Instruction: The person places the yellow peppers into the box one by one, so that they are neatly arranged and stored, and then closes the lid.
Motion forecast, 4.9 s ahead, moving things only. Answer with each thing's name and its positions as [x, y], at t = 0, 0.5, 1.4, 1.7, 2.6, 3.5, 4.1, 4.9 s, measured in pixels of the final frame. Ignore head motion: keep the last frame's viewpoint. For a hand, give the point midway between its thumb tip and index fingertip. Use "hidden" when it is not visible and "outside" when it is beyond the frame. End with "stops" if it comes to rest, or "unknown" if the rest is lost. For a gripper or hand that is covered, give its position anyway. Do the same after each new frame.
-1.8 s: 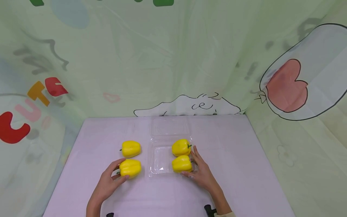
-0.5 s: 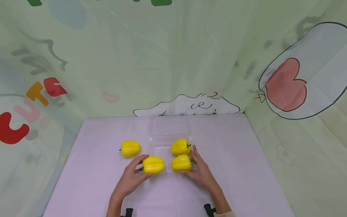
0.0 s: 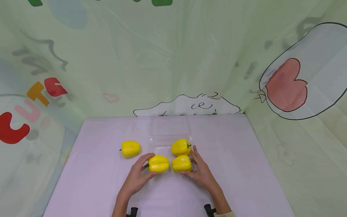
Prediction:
left hand: [164, 163] [168, 163] [168, 163] [167, 164] [167, 163] [167, 164] [167, 164] [158, 154]

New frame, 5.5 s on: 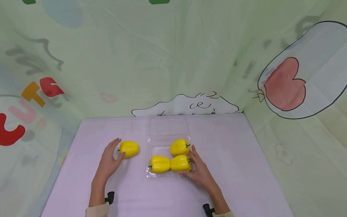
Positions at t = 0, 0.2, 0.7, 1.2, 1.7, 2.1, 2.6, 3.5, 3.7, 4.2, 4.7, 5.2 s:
yellow bell pepper: [130, 149] [130, 149] [129, 149] [129, 149] [130, 149] [130, 149] [134, 145] [154, 147] [156, 147] [160, 146] stops
left hand: [132, 146] [131, 146] [133, 146] [135, 146] [135, 147] [135, 147] [139, 143] [159, 145] [162, 145] [166, 144] [169, 145] [169, 145]

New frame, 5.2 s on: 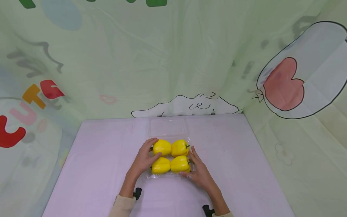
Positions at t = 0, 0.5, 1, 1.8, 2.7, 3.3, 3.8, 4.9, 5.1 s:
left hand: [168, 146] [168, 146] [167, 147] [167, 148] [167, 148] [156, 134] stops

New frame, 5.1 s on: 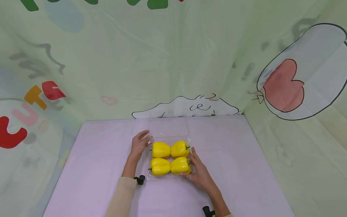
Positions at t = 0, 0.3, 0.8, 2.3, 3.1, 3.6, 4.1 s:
clear plastic clamshell box: [170, 152] [170, 151] [170, 152] [171, 158] stops
left hand: [157, 134] [157, 132] [155, 136] [158, 172] [157, 176] stops
right hand: [191, 162] [191, 162] [191, 162] [192, 162] [193, 164] [201, 164] [202, 168]

